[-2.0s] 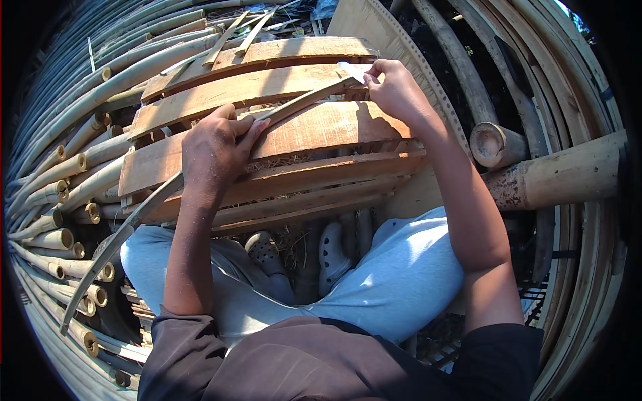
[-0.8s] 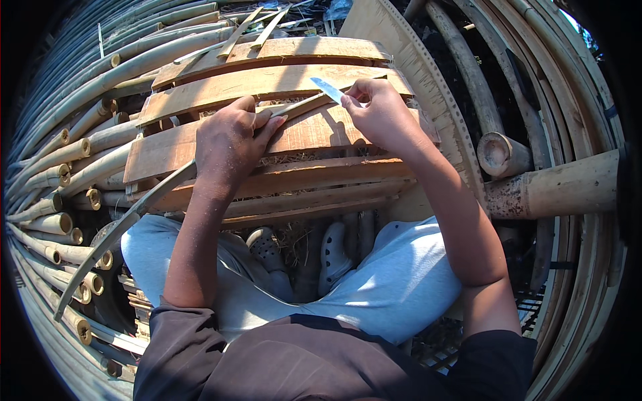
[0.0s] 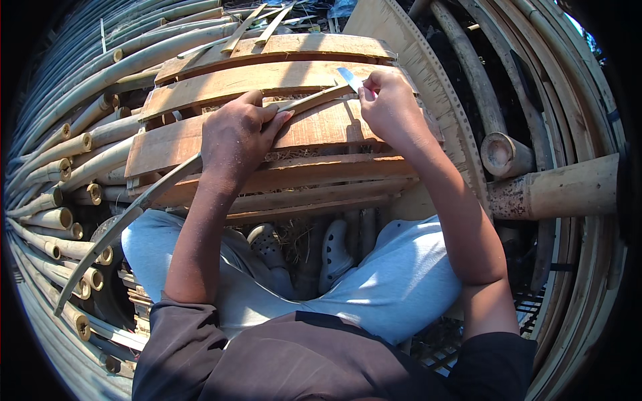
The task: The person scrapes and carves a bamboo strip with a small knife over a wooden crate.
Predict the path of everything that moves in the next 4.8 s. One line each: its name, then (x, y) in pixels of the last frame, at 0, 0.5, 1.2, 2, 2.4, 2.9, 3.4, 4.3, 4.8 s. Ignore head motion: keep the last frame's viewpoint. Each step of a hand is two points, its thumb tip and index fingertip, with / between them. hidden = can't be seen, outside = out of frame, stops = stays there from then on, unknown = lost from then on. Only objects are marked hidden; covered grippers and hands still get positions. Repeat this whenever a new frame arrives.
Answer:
small knife with purple handle: (357, 86) (339, 100) (330, 104) (334, 95) (320, 107) (334, 98) (334, 100) (361, 96) (362, 95)
right hand: (362, 89)/(366, 94) (348, 114)/(350, 105) (340, 112)/(344, 104) (342, 101)/(344, 96) (328, 115)/(334, 107) (336, 108)/(338, 104) (333, 106)/(338, 103) (364, 104)/(370, 101) (365, 104)/(369, 105)

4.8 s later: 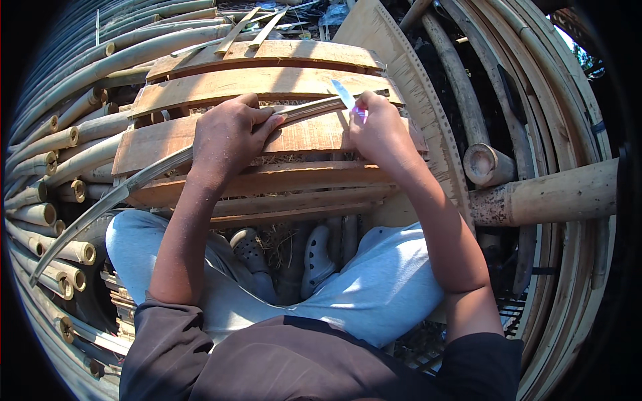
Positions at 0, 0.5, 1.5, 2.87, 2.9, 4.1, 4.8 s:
long thin bamboo strip: (287, 114) (287, 115) (286, 113) (284, 115) (285, 114) (263, 116) (266, 118)
small knife with purple handle: (351, 103) (356, 100) (349, 98) (331, 107) (330, 108) (368, 91) (355, 105)
left hand: (280, 117)/(271, 111) (282, 119)/(272, 113) (281, 119)/(271, 115) (284, 122)/(275, 114) (284, 122)/(275, 115) (254, 124)/(247, 118) (261, 121)/(251, 113)
right hand: (354, 113)/(357, 113) (359, 109)/(363, 109) (349, 107)/(355, 108) (330, 119)/(332, 119) (334, 114)/(336, 114) (372, 92)/(381, 87) (365, 109)/(370, 107)

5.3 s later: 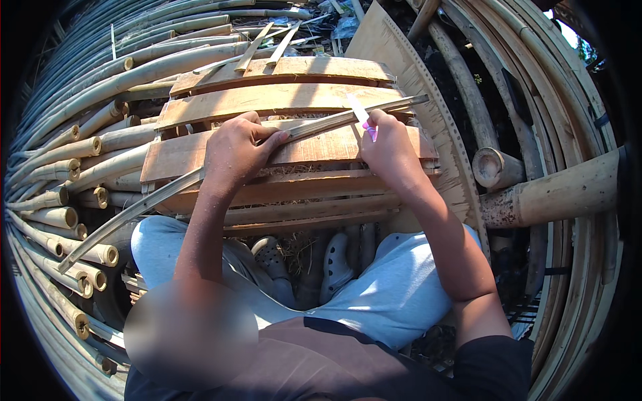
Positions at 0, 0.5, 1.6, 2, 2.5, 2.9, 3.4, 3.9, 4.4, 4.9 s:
long thin bamboo strip: (292, 132) (295, 132) (300, 132) (301, 132) stops
small knife with purple handle: (364, 119) (363, 119) (356, 117) (358, 120) (353, 124) (368, 114) (349, 120) (347, 120) (349, 122) (363, 113)
left hand: (288, 135)/(276, 128) (288, 135)/(276, 128) (290, 135)/(278, 129) (291, 135)/(278, 129) (293, 136)/(281, 131) (294, 134)/(281, 128) (292, 136)/(279, 130) (298, 137)/(283, 133) stops
right hand: (364, 131)/(371, 127) (366, 131)/(371, 128) (364, 127)/(370, 125) (361, 132)/(368, 124) (358, 137)/(361, 131) (369, 122)/(374, 120) (354, 132)/(359, 127) (351, 133)/(356, 126) (357, 133)/(363, 132) (367, 125)/(372, 123)

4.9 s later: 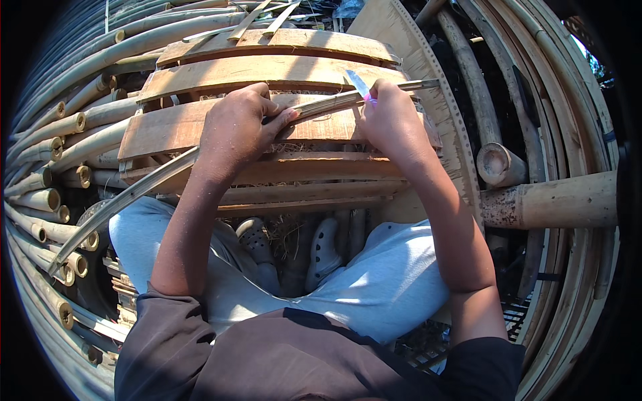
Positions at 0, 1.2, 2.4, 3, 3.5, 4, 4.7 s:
long thin bamboo strip: (301, 110) (300, 113) (300, 113) (267, 124) (252, 103) (281, 101) (288, 109)
small knife with purple handle: (365, 93) (337, 105) (353, 91) (354, 91) (378, 73) (394, 72) (394, 87)
left hand: (296, 114)/(276, 111) (295, 117)/(277, 112) (294, 119)/(281, 113) (230, 152)/(233, 118) (207, 146)/(216, 126) (254, 129)/(265, 96) (273, 127)/(269, 106)
right hand: (368, 107)/(374, 104) (344, 117)/(350, 112) (355, 104)/(369, 95) (350, 103)/(366, 94) (384, 86)/(386, 80) (400, 80)/(404, 68) (400, 94)/(403, 91)

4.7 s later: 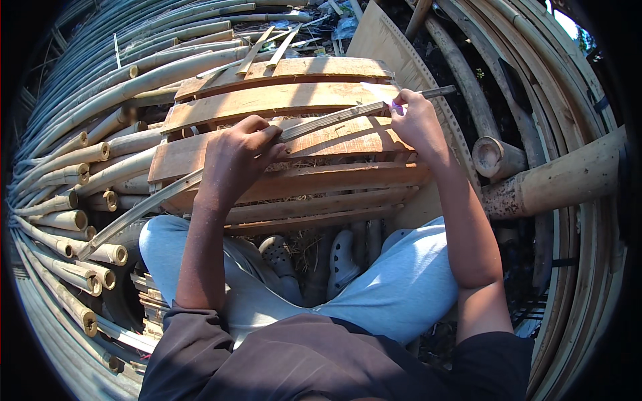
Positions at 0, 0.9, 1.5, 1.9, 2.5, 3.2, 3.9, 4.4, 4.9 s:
small knife with purple handle: (387, 100) (357, 111) (381, 106) (393, 107) (380, 106) (343, 115) (385, 88) (400, 81) (384, 91)
left hand: (281, 148)/(277, 130) (287, 141)/(287, 127) (290, 144)/(288, 129) (288, 143)/(286, 128) (292, 143)/(289, 129) (294, 142)/(290, 127) (277, 148)/(272, 133) (274, 140)/(270, 133) (273, 139)/(272, 133)
right hand: (393, 106)/(396, 102) (358, 125)/(366, 125) (383, 114)/(389, 115) (390, 122)/(394, 118) (381, 121)/(383, 119) (357, 130)/(358, 128) (387, 100)/(393, 94) (405, 85)/(410, 82) (391, 95)/(397, 98)

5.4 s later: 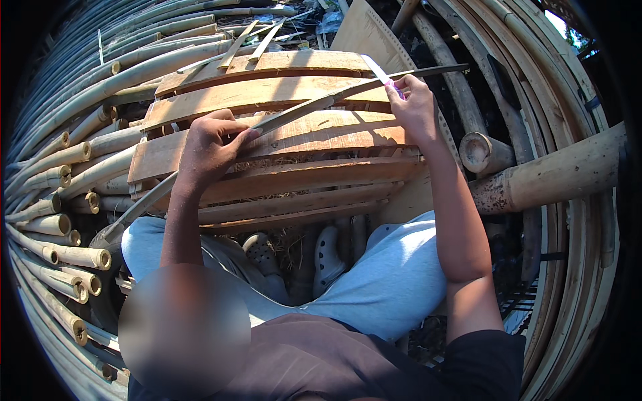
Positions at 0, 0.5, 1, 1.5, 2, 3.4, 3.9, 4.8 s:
small knife with purple handle: (385, 80) (387, 78) (374, 74) (411, 86) (374, 91) (374, 93) (357, 95) (370, 85)
left hand: (255, 133)/(253, 127) (258, 133)/(255, 126) (260, 138)/(254, 131) (242, 141)/(236, 133) (242, 145)/(225, 144) (247, 143)/(229, 143) (249, 140)/(236, 136) (249, 141)/(237, 135)
right hand: (385, 84)/(392, 88) (388, 82)/(395, 85) (376, 81)/(383, 78) (413, 86)/(420, 97) (379, 95)/(387, 106) (376, 96)/(380, 116) (353, 106)/(362, 125) (362, 96)/(374, 112)

